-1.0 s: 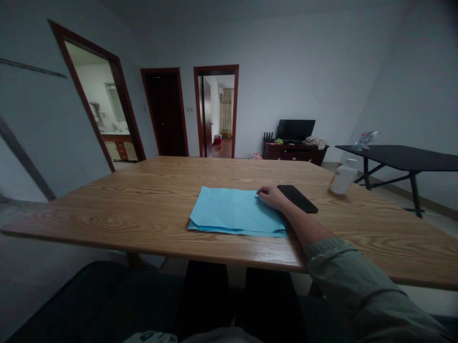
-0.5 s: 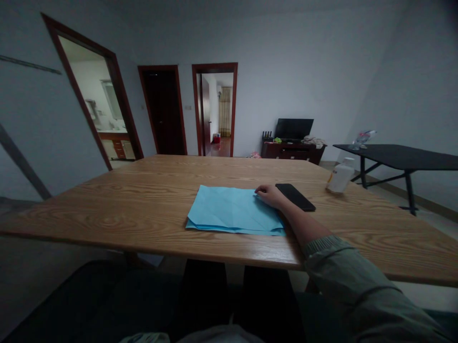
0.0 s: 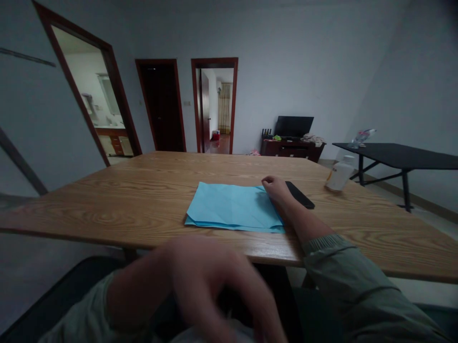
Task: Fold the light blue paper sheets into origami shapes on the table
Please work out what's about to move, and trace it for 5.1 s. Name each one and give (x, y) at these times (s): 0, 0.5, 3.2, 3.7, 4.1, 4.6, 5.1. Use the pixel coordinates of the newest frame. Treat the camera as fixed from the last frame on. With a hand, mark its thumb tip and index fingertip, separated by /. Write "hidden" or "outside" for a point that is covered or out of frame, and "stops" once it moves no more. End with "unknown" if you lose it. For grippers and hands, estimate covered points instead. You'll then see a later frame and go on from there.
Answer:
light blue paper sheet: (234, 205) (238, 205) (239, 196) (235, 194) (224, 196) (224, 197) (229, 196)
left hand: outside (226, 209)/(227, 196) (233, 204)/(236, 195) (236, 207)/(241, 199) unknown

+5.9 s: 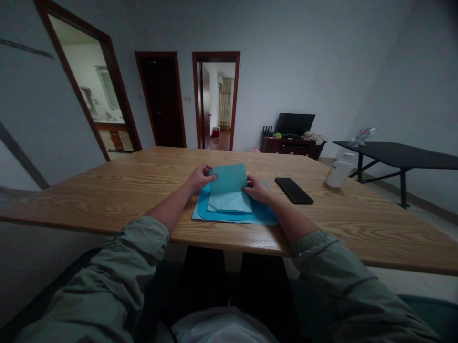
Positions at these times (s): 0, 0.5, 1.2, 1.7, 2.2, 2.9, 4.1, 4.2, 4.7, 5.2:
light blue paper sheet: (229, 190) (231, 184) (233, 191) (231, 189) (239, 189) (246, 185) (238, 177) (238, 178) (234, 180) (235, 187)
left hand: (218, 177)/(214, 172) (219, 178)/(214, 167) (222, 186)/(222, 180) (221, 183)/(221, 175) (229, 182)/(229, 178) (246, 184)/(248, 177) (219, 166)/(216, 161) (219, 167)/(215, 160) (217, 181)/(218, 180) (217, 183)/(220, 182)
right hand: (244, 190)/(241, 184) (246, 184)/(244, 178) (249, 179)/(244, 176) (243, 181)/(244, 181) (249, 173)/(252, 183) (253, 168)/(250, 175) (259, 167)/(260, 163) (259, 168)/(260, 163) (258, 184)/(253, 182) (256, 190)/(251, 186)

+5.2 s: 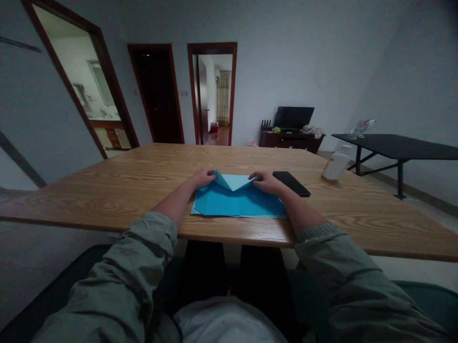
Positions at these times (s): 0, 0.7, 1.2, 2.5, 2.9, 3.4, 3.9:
light blue paper sheet: (233, 181) (235, 183) (237, 182) (241, 190) (241, 195) (230, 193) (233, 188)
left hand: (215, 178)/(218, 177) (233, 191)/(233, 185) (224, 190)/(231, 187) (225, 193)/(228, 189) (224, 192)/(228, 190) (227, 187)/(224, 185) (229, 199)/(230, 187)
right hand: (254, 184)/(249, 180) (242, 186)/(242, 176) (249, 177)/(249, 177) (252, 182)/(250, 179) (255, 184)/(250, 168) (248, 188)/(243, 183) (253, 185)/(248, 176)

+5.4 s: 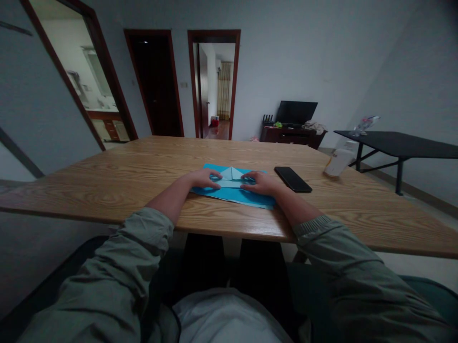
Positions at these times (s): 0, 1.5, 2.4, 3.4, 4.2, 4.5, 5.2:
left hand: (219, 187)/(221, 178) (213, 174)/(212, 171) (210, 174)/(207, 171) (213, 178)/(208, 172) (213, 176)/(211, 169) (210, 172)/(212, 169) (209, 172)/(206, 169)
right hand: (242, 187)/(241, 178) (252, 175)/(251, 165) (252, 176)/(257, 175) (252, 180)/(251, 178) (252, 180)/(253, 183) stops

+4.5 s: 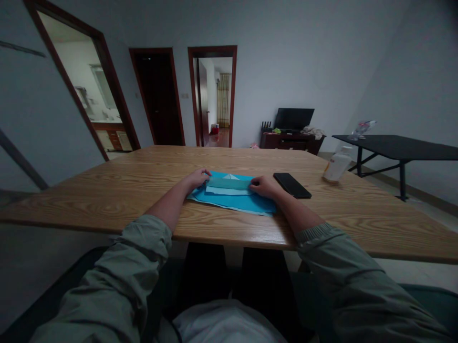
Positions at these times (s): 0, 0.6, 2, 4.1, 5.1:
light blue paper sheet: (228, 185) (228, 185) (230, 188) (234, 189) (221, 159)
left hand: (210, 180)/(211, 177) (209, 180)/(206, 177) (212, 183)/(213, 180) (236, 199)/(236, 185) (215, 162)/(217, 159)
right hand: (251, 187)/(254, 191) (251, 187)/(254, 190) (250, 185)/(249, 185) (307, 168)/(291, 166) (237, 178)/(236, 180)

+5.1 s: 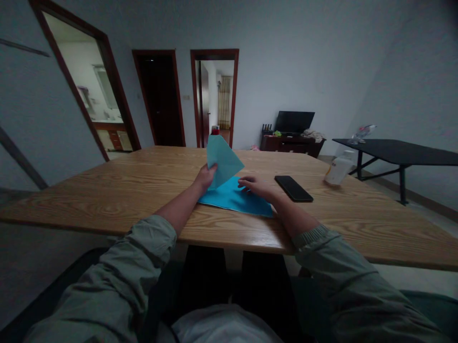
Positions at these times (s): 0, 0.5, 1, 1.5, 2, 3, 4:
light blue paper sheet: (223, 161) (227, 160) (234, 174) (232, 184) stops
left hand: (217, 164)/(219, 161) (224, 163)/(225, 158) (218, 170)/(215, 170) (218, 183)/(217, 179) (212, 182)/(217, 177) (218, 194)/(221, 186) (215, 184)/(216, 180)
right hand: (239, 181)/(238, 183) (232, 178)/(231, 181) (251, 180)/(247, 177) (251, 182)/(246, 178) (250, 184)/(247, 182) (246, 187)/(249, 191) (255, 185)/(252, 179)

